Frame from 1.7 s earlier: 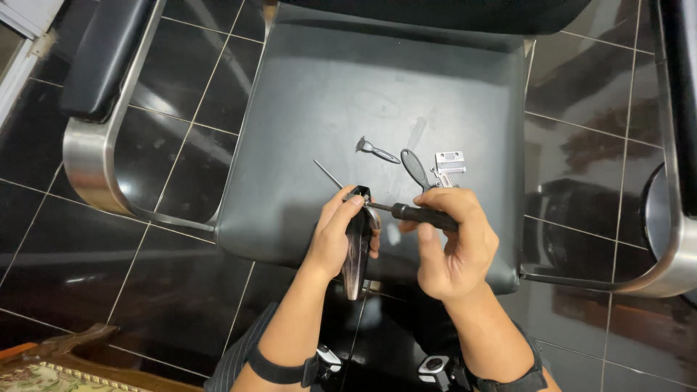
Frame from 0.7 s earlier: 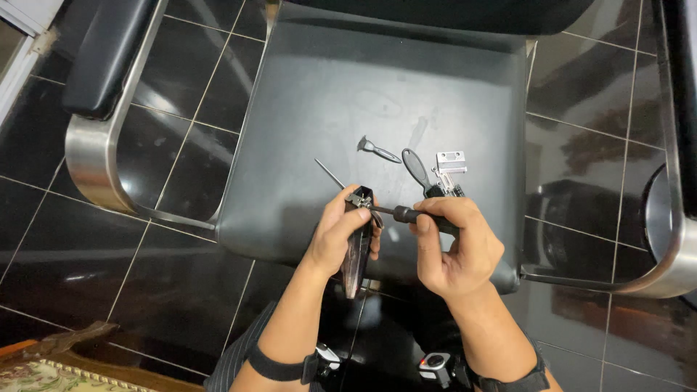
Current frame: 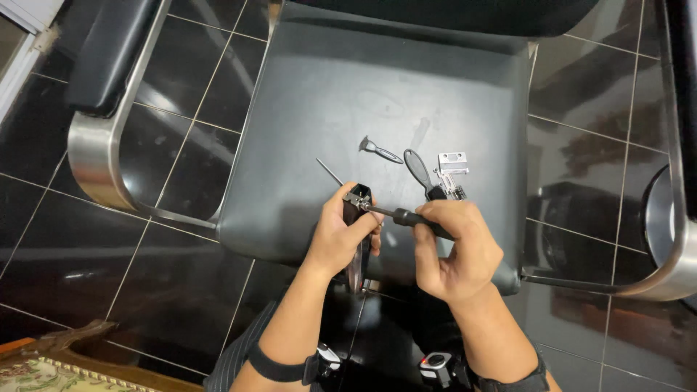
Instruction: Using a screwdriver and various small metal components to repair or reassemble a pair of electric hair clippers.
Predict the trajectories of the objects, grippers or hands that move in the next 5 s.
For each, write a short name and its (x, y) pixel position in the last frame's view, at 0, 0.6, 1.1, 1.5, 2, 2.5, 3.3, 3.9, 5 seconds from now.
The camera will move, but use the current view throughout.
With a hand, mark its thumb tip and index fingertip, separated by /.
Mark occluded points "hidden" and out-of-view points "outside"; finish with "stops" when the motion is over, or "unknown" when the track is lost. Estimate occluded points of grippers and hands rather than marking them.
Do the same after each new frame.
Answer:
black hair clipper body: (356, 236) (354, 234) (353, 232) (352, 231) (350, 227) (344, 222) (332, 215) stops
black-handled screwdriver: (412, 219) (410, 222) (410, 219) (410, 218) (411, 212) (409, 204) (401, 201) (399, 205) (396, 206)
left hand: (382, 214)/(372, 207) (381, 213)/(371, 207) (377, 210)/(368, 205) (381, 211)/(368, 205) (380, 208)/(366, 199) (371, 205)/(360, 196) (357, 197)/(339, 191) (363, 200)/(343, 192) (363, 198)/(341, 191)
right hand: (424, 218)/(433, 210) (420, 217)/(435, 212) (425, 216)/(434, 214) (430, 215)/(435, 212) (436, 213)/(441, 197) (435, 208)/(440, 193) (421, 192)/(428, 205) (413, 198)/(425, 206) (420, 206)/(426, 209)

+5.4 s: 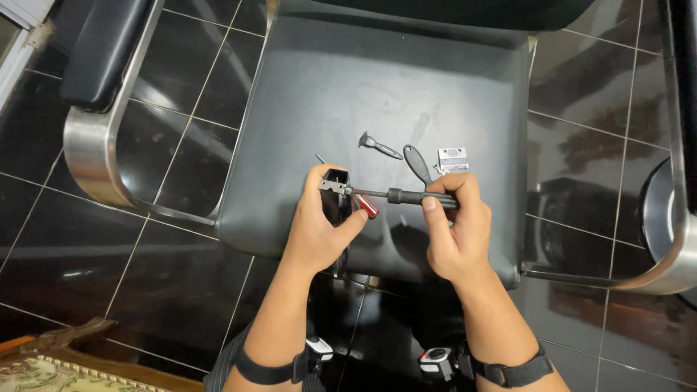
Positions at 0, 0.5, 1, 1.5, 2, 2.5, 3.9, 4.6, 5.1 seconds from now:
black hair clipper body: (335, 217) (340, 228) (340, 227) (344, 229) (341, 228) stops
black-handled screwdriver: (404, 197) (410, 205) (410, 213) (411, 206) (409, 209) stops
left hand: (364, 211)/(342, 174) (366, 225)/(360, 178) (372, 227)/(363, 184) (343, 203)/(340, 168) (334, 189)/(344, 165) (334, 189)/(339, 163) (337, 193)/(350, 178) (371, 221)/(355, 181) (368, 220)/(353, 182)
right hand: (431, 196)/(436, 192) (431, 202)/(441, 200) (426, 210)/(440, 209) (426, 204)/(441, 206) (426, 207)/(439, 208) (425, 208)/(439, 209) (423, 216)/(439, 212) (427, 214)/(442, 212) (424, 209)/(440, 200)

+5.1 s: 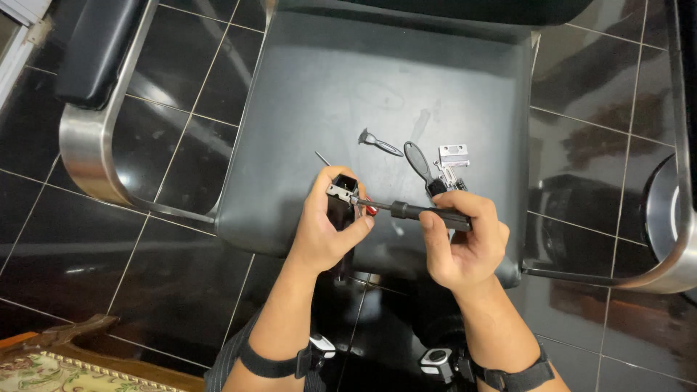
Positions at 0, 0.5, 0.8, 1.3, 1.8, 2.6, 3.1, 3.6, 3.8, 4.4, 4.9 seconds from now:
black hair clipper body: (341, 221) (338, 219) (336, 218) (335, 217) (330, 214) (330, 213) stops
black-handled screwdriver: (413, 211) (411, 208) (409, 206) (408, 206) (401, 208) (400, 199) (399, 205) stops
left hand: (371, 218)/(357, 180) (370, 216)/(352, 183) (368, 215)/(350, 181) (368, 212)/(348, 180) (363, 207)/(342, 176) (363, 208)/(342, 175) (361, 207)/(338, 176) stops
right hand: (428, 207)/(444, 199) (433, 208)/(441, 195) (432, 198)/(433, 202) (430, 197)/(432, 203) (423, 205)/(427, 202) (427, 200)/(435, 187) (429, 198)/(432, 209) (425, 197)/(433, 216) (421, 208)/(429, 199) stops

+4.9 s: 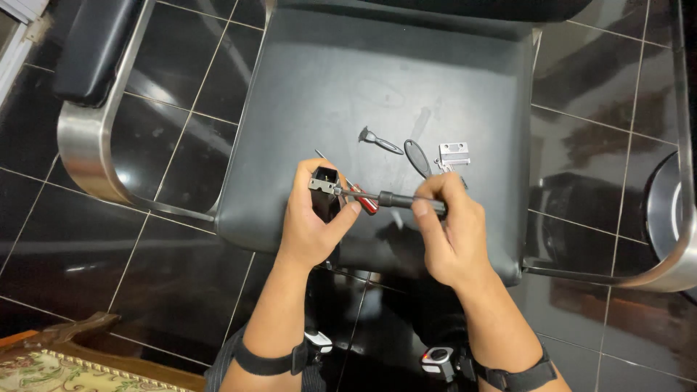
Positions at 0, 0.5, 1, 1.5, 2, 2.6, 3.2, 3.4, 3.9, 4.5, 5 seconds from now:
black hair clipper body: (325, 210) (326, 210) (339, 215) (344, 213) (346, 212) (335, 213) (342, 212) (341, 210) (349, 214) (350, 219) (341, 215)
black-handled screwdriver: (394, 200) (396, 205) (425, 176) (420, 173) (418, 174) (417, 176) (425, 192) (421, 201) (433, 200) (431, 201) (426, 204)
left hand: (357, 201)/(334, 172) (353, 203)/(335, 172) (362, 208)/(346, 166) (373, 204)/(357, 177) (373, 204)/(356, 179) (369, 208)/(348, 177) (371, 215)/(347, 166) (369, 208)/(347, 170) (369, 210)/(353, 181) (373, 214)/(354, 186) (362, 213)/(349, 183)
right hand: (418, 200)/(424, 199) (420, 196)/(427, 216) (459, 172)/(448, 195) (445, 174)/(442, 188) (443, 173)/(440, 181) (440, 175)/(437, 183) (455, 185)/(449, 191) (452, 192)/(446, 196) (467, 186)/(459, 194) (465, 185)/(457, 194) (462, 188)/(453, 195)

